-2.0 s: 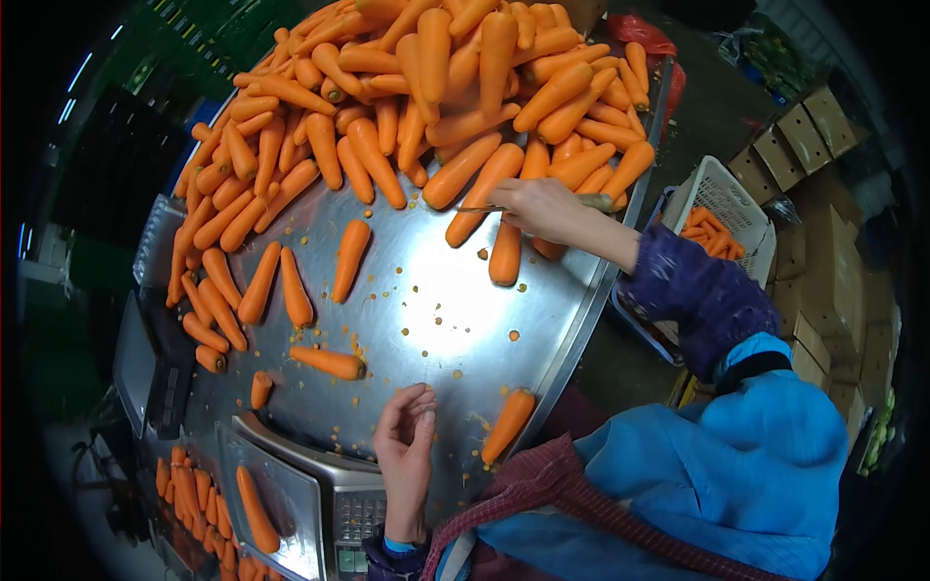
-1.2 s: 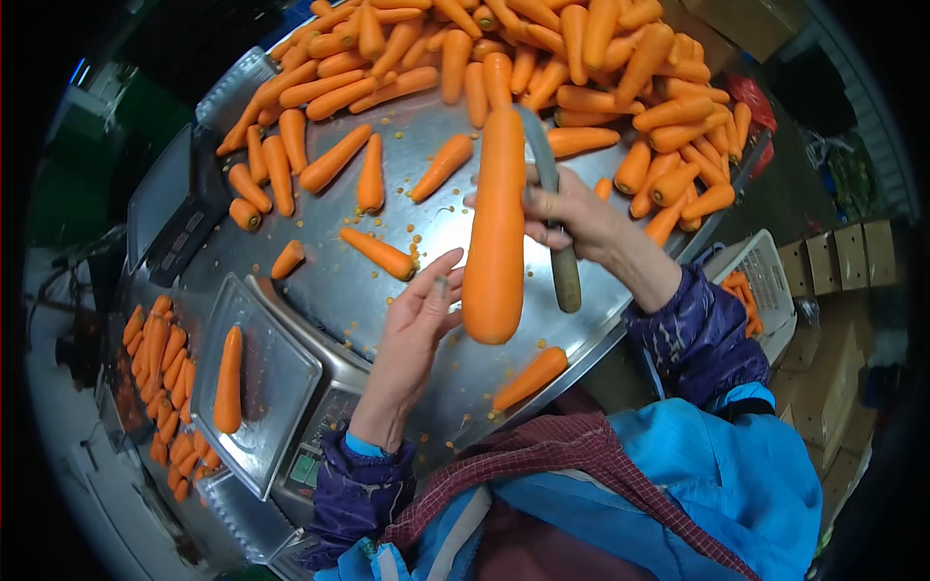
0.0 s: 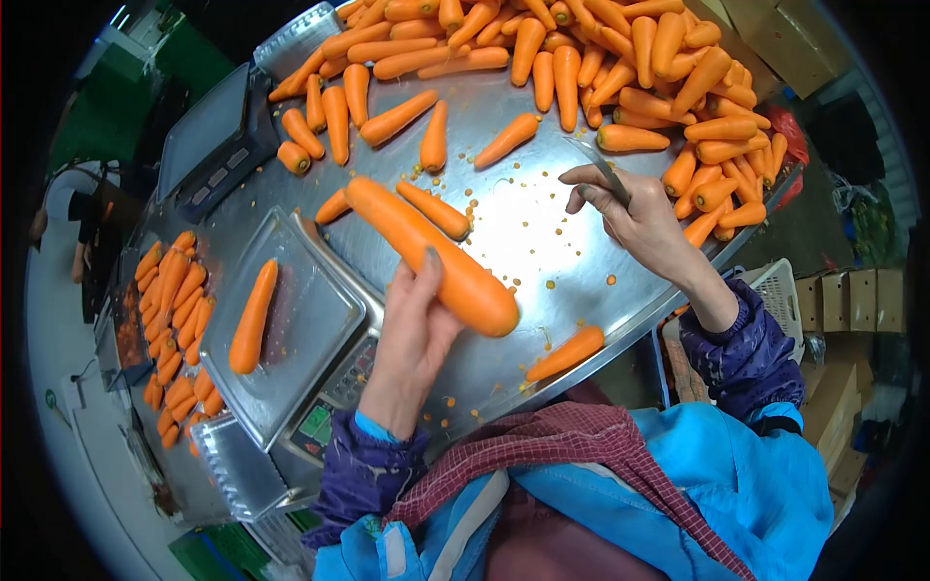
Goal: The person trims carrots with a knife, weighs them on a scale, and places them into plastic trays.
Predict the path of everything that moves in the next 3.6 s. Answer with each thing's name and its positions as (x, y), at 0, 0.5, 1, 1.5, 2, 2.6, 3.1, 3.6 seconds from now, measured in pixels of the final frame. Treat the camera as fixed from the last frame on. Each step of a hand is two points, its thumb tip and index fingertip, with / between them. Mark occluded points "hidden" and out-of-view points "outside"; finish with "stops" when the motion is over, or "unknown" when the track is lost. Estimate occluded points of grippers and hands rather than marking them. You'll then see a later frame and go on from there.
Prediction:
curved knife: (607, 174) (538, 264) (595, 171) (501, 250) (303, 272) (480, 231) (483, 259) (449, 254)
long carrot: (433, 257) (467, 252) (452, 263) (359, 291) (256, 332) (261, 326) (268, 322) (179, 307)
tapered carrot: (253, 318) (253, 318) (253, 318) (253, 318) (253, 318) (253, 318) (243, 314) (165, 300)
clear plastic tray: (272, 320) (272, 320) (272, 320) (272, 320) (272, 320) (272, 320) (264, 310) (175, 302)
left hand: (432, 255)/(451, 242) (403, 240)/(463, 225) (395, 249)/(442, 226) (325, 305)/(337, 271) (247, 389)/(257, 367) (262, 338)/(204, 287) (282, 345)/(254, 275) (188, 324)/(159, 284)
right hand: (588, 198)/(571, 185) (559, 246)/(536, 218) (568, 180)/(558, 158) (453, 279)/(439, 226) (286, 299)/(266, 273) (430, 226)/(433, 210) (443, 251)/(446, 236) (415, 251)/(424, 244)

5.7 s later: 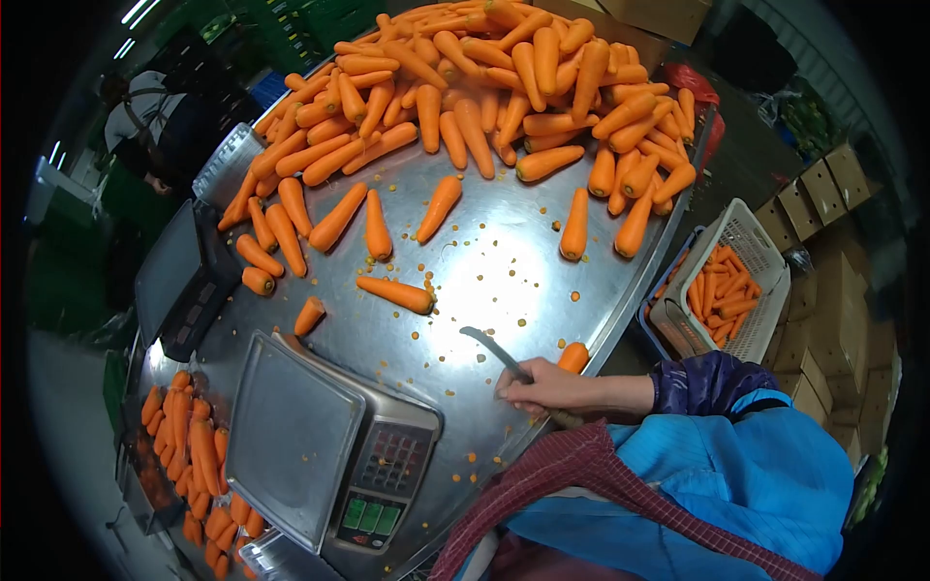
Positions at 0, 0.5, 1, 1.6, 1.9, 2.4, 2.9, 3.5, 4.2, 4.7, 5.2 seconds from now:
curved knife: hidden hidden (527, 162) (537, 225) (497, 178) (419, 115) (421, 124) (428, 167) (474, 285) (477, 330) (439, 353)
clear plastic tray: hidden (250, 510) (293, 437) stops
thick carrot: (474, 137) (472, 129) (471, 147) (448, 297) (426, 323) (391, 319) (408, 313) (375, 300) (360, 307) (410, 380) (383, 403)
thick carrot: (429, 116) (429, 116) (429, 116) (429, 116) (429, 116) (424, 114) (403, 146) (387, 186) (393, 355) (354, 376) (332, 401)

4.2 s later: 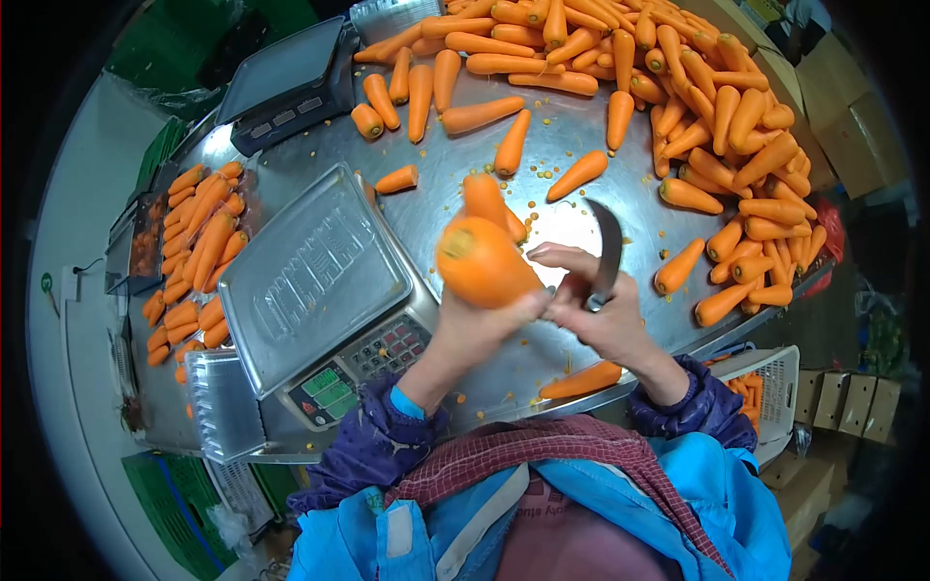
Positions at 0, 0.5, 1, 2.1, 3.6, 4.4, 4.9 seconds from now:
curved knife: (606, 259) (583, 298) (534, 295) (493, 300) (429, 303) (423, 328) (486, 315)
clear plastic tray: (312, 272) (312, 272) (312, 272) (312, 272) (213, 295) (203, 297) (203, 297)
thick carrot: (487, 203) (486, 301) (446, 306) (285, 310) (214, 296) stops
thick carrot: (490, 267) (436, 264) (396, 274) (265, 300) (207, 283) (194, 296) (194, 296)
left hand: (528, 283)/(503, 234) (397, 241)/(483, 237) (344, 252)/(416, 237) (242, 306)/(200, 255) (216, 322)/(204, 275) (216, 424)/(214, 428) (218, 422)/(218, 426)
right hand: (550, 306)/(544, 256) (565, 301)/(560, 278) (541, 294)/(526, 274) (484, 322)/(472, 311) (421, 314)/(418, 307) (438, 343)/(428, 329) (468, 322)/(462, 313)

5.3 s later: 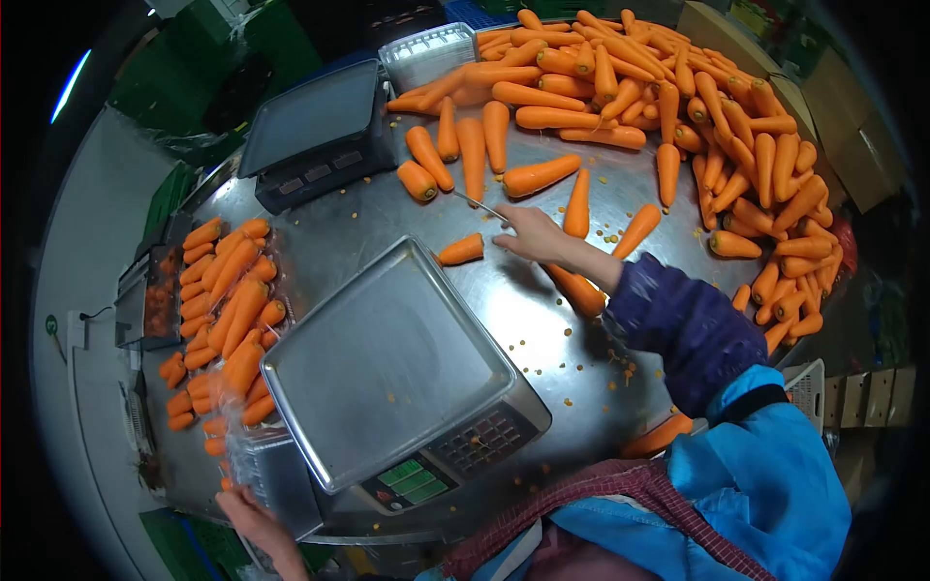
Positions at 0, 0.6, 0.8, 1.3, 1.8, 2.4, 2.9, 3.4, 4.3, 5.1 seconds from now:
curved knife: (488, 211) (552, 184) (598, 218) (578, 216) (588, 214) (599, 211) (659, 329) (653, 393) (649, 338) (583, 311)
clear plastic tray: (250, 458) (373, 372) (364, 372) stops
long carrot: (472, 160) (497, 166) (512, 188) (460, 267) (429, 259) (451, 302) (499, 300) (511, 301) (533, 391) (517, 340)
thick carrot: (496, 135) (496, 135) (496, 135) (496, 135) (493, 127) (523, 184) (573, 326) (516, 371) (478, 404) (396, 439)
left hand: (245, 488)/(246, 495) (384, 412)/(375, 402) (434, 369)/(432, 360) (432, 266)/(447, 251) (404, 256)/(410, 237) (421, 287)/(443, 267) (618, 394)/(485, 293) (564, 386)/(531, 331) (443, 414)/(543, 346) (336, 457)/(436, 360)
right hand: (495, 238)/(492, 215) (528, 179)/(520, 177) (580, 214)/(548, 205) (552, 225)/(532, 221) (486, 161)/(504, 139) (570, 235)/(550, 195) (598, 386)/(594, 320) (604, 437)/(593, 386) (609, 388)/(607, 330) (528, 336)/(518, 268)

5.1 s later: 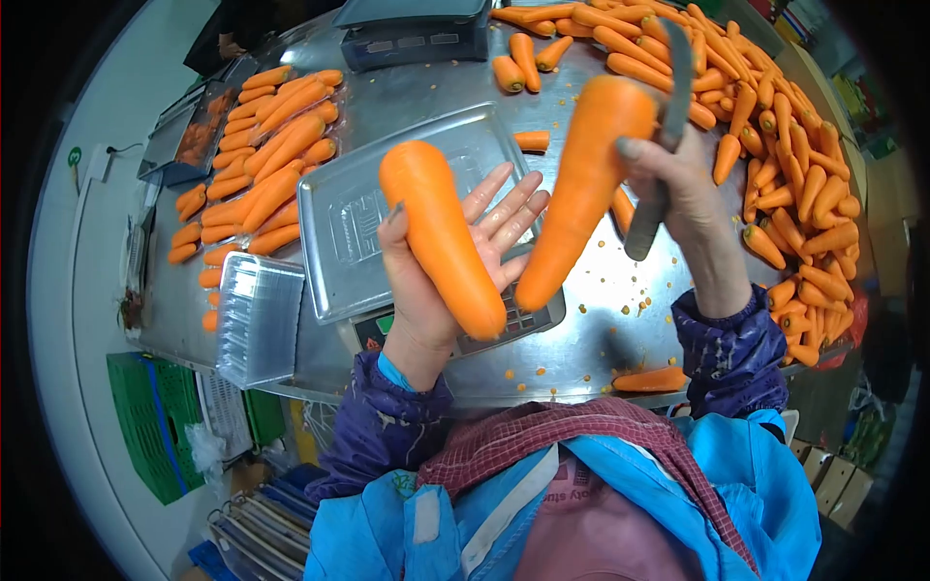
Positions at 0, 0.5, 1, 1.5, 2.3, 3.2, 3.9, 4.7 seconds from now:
curved knife: (664, 142) (689, 153) (800, 356) (813, 423) (837, 313) (792, 279) (764, 267) (674, 314)
long carrot: (584, 186) (614, 192) (689, 321) (780, 457) hidden hidden hidden hidden
thick carrot: (442, 238) (503, 228) (668, 368) (748, 331) (760, 311) (764, 276) (712, 254) (647, 261)
thick carrot: hidden hidden (822, 300) (822, 300) (830, 290) (682, 297) (624, 287) (574, 239)
left hand: (399, 199)/(513, 170) (475, 220)/(540, 150) (678, 332)/(672, 308) (735, 316)/(728, 312) (746, 316)/(735, 291) (714, 357)/(711, 292) (674, 349)/(667, 255) (569, 218)/(617, 217)
right hand: (625, 132)/(616, 105) (635, 165)/(636, 121) (685, 309)/(706, 249) (796, 437)/(802, 433) (841, 290)/(836, 293) (779, 277)/(773, 258) (752, 269)/(753, 245) (702, 292)/(697, 270)

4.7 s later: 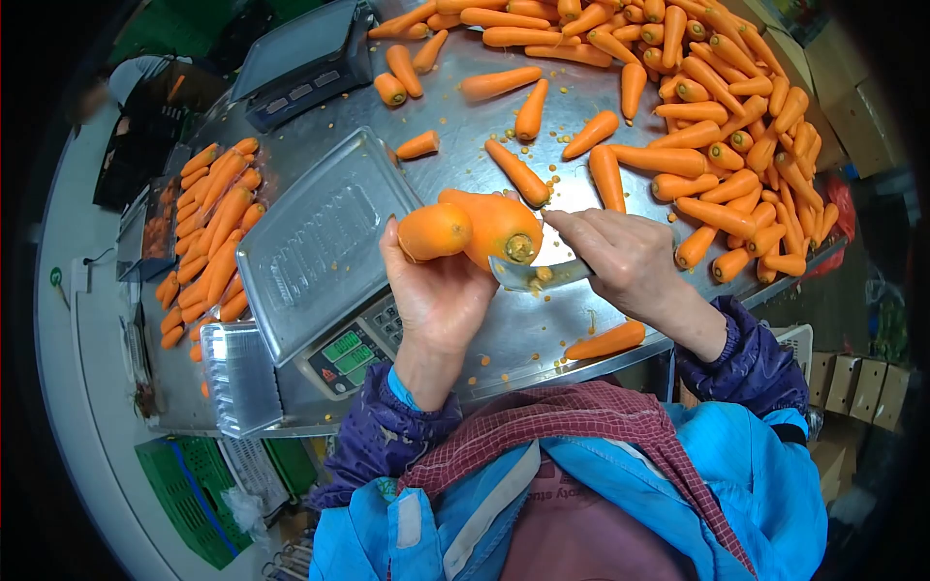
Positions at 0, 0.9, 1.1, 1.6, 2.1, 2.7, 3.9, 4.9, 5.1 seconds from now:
curved knife: (549, 273) (618, 181) (574, 215) (446, 275) (535, 179) (582, 210) (365, 183) (251, 158) (252, 149)
clear plastic tray: (323, 241) (323, 241) (323, 241) (323, 241) (323, 241) (323, 241) (300, 242) (205, 198) (192, 207)
thick carrot: (494, 228) (483, 236) (459, 241) (441, 258) (455, 256) (299, 238) (300, 255) (209, 202) (193, 211)
thick carrot: (434, 231) (425, 239) (407, 248) (388, 256) (401, 258) (285, 213) (276, 234) (201, 193) (187, 201)
left hand: (401, 217)/(464, 195) (386, 222)/(445, 198) (354, 232)/(424, 202) (341, 248)/(407, 219) (357, 244)/(440, 219) (299, 259)/(268, 200) (262, 297)/(260, 282) (187, 240)/(186, 237) (178, 282)/(177, 278)
right hand: (581, 239)/(559, 217) (616, 185)/(598, 154) (569, 206)/(548, 176) (460, 226)/(437, 197) (555, 174)/(521, 144) (572, 205)/(560, 192) (349, 200)/(355, 191) (236, 169)/(243, 165) (239, 167)/(245, 159)

